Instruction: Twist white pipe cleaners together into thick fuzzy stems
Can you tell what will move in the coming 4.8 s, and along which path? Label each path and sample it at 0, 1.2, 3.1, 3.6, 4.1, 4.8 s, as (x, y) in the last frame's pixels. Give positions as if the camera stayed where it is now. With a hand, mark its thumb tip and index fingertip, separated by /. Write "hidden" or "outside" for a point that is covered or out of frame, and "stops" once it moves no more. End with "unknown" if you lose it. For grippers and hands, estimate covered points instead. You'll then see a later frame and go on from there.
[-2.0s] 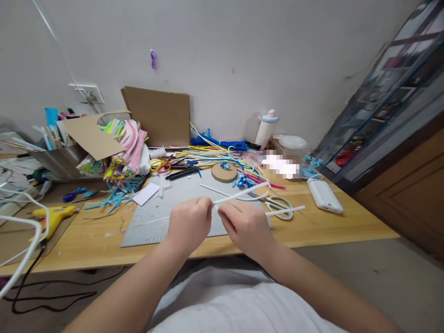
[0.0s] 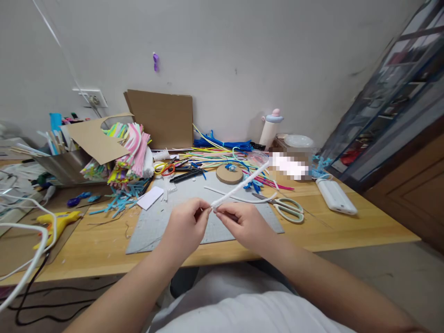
white pipe cleaner stem twisted on wire: (222, 199) (210, 211) (220, 211) (220, 212) (222, 226) (222, 218)
left hand: (208, 209)/(211, 212) (201, 212)/(204, 217) (208, 217)/(207, 220) (207, 218)/(207, 221) (207, 231)/(209, 235) (209, 221)/(210, 226)

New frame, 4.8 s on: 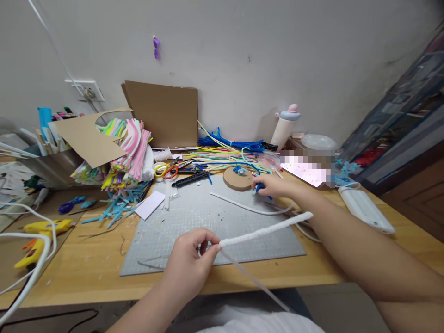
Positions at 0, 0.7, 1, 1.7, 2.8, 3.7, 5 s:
white pipe cleaner stem twisted on wire: (234, 240) (226, 234) (211, 209) (216, 226) (229, 263) (239, 219) (224, 209)
small blue pipe cleaner flower bunch: (261, 188) (238, 178) stops
left hand: (218, 245)/(220, 250) (212, 241)/(212, 245) (197, 222)/(196, 223) (206, 228)/(212, 232) (215, 256)/(225, 270) (216, 223)/(222, 232) (219, 228)/(213, 233)
right hand: (262, 191)/(255, 191) (246, 174)/(233, 172) (268, 187)/(263, 183) (224, 236)/(218, 237) (239, 264)/(233, 271) (237, 252)/(235, 256) (232, 239)/(223, 243)

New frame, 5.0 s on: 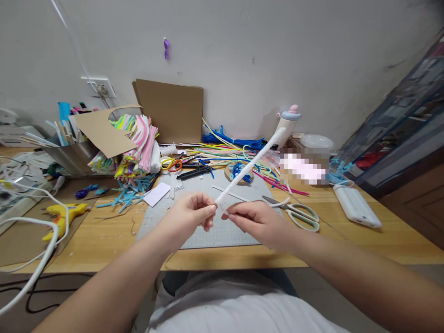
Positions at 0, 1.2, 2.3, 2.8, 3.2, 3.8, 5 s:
white pipe cleaner stem twisted on wire: (225, 193) (238, 234) (232, 195) (230, 192) (232, 194) (231, 199) (240, 235)
left hand: (220, 208)/(215, 212) (221, 230)/(218, 237) (224, 206)/(217, 212) (231, 206)/(223, 214) (232, 205)/(224, 211) (232, 208)/(228, 211) (232, 228)/(241, 228)
right hand: (231, 218)/(223, 222) (236, 217)/(217, 214) (230, 208)/(223, 209) (228, 205)/(226, 201) (227, 204)/(225, 204) (225, 203)/(224, 206) (245, 239)/(241, 251)

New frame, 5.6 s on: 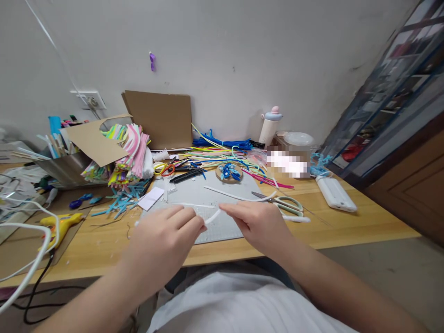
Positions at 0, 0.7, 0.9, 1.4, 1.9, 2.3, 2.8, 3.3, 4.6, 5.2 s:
white pipe cleaner stem twisted on wire: (220, 211) (226, 208) (229, 196) (234, 216) (233, 198) (239, 196) (238, 215) (234, 183) (225, 174) (218, 172)
left hand: (203, 228)/(200, 230) (217, 217)/(216, 224) (220, 226)/(223, 229) (200, 193)/(203, 197) (217, 213)/(218, 217) (217, 220)/(219, 224) (203, 191)/(205, 194) (230, 221)/(232, 226) (212, 187)/(213, 192) (210, 194)/(210, 200)
right hand: (235, 214)/(219, 208) (232, 213)/(227, 210) (238, 200)/(230, 194) (247, 215)/(236, 218) (239, 203)/(232, 198) (252, 197)/(239, 190) (248, 217)/(238, 219) (244, 188)/(235, 180) (231, 171)/(227, 174) (223, 174)/(219, 173)

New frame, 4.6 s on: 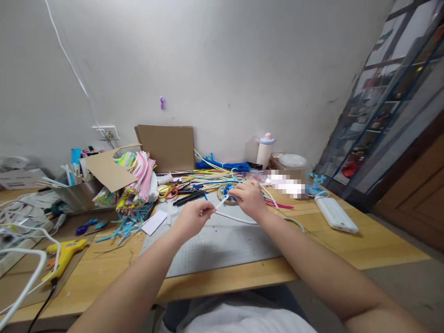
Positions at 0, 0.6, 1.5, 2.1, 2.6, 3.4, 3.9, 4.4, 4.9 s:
white pipe cleaner stem twisted on wire: (227, 197) (220, 195) (221, 195) (225, 209) (224, 199) (220, 203) (224, 204) (218, 204) (221, 207)
left hand: (215, 210)/(216, 215) (214, 217)/(213, 223) (210, 207)/(210, 212) (202, 199)/(203, 203) (225, 228)/(224, 232) (217, 217)/(219, 222) (213, 205)/(215, 209) (219, 216)/(219, 221) (212, 209)/(214, 213)
right hand: (231, 194)/(228, 196) (225, 197)/(221, 196) (225, 194)/(220, 194) (229, 207)/(226, 211) (228, 200)/(223, 198) (225, 201)/(222, 203) (233, 203)/(226, 207) (224, 205)/(217, 204) (227, 206)/(221, 210)

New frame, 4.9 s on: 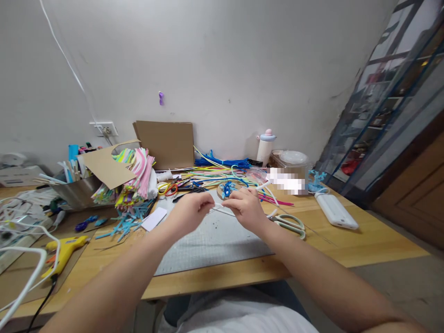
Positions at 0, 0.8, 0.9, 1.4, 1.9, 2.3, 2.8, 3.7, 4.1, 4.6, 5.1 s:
left hand: (212, 206)/(214, 210) (215, 208)/(214, 214) (222, 213)/(220, 220) (206, 200)/(207, 205) (222, 215)/(223, 222) (210, 204)/(213, 207) (226, 214)/(227, 221) (228, 212)/(230, 219) (215, 205)/(215, 207) (226, 213)/(229, 221) (218, 211)/(218, 215)
right hand: (227, 203)/(222, 207) (223, 200)/(219, 200) (226, 195)/(220, 195) (230, 204)/(225, 209) (229, 196)/(223, 197) (231, 205)/(223, 211) (231, 197)/(224, 197) (231, 198)/(224, 199) (234, 203)/(228, 209) (236, 199)/(227, 199) (234, 206)/(229, 211)

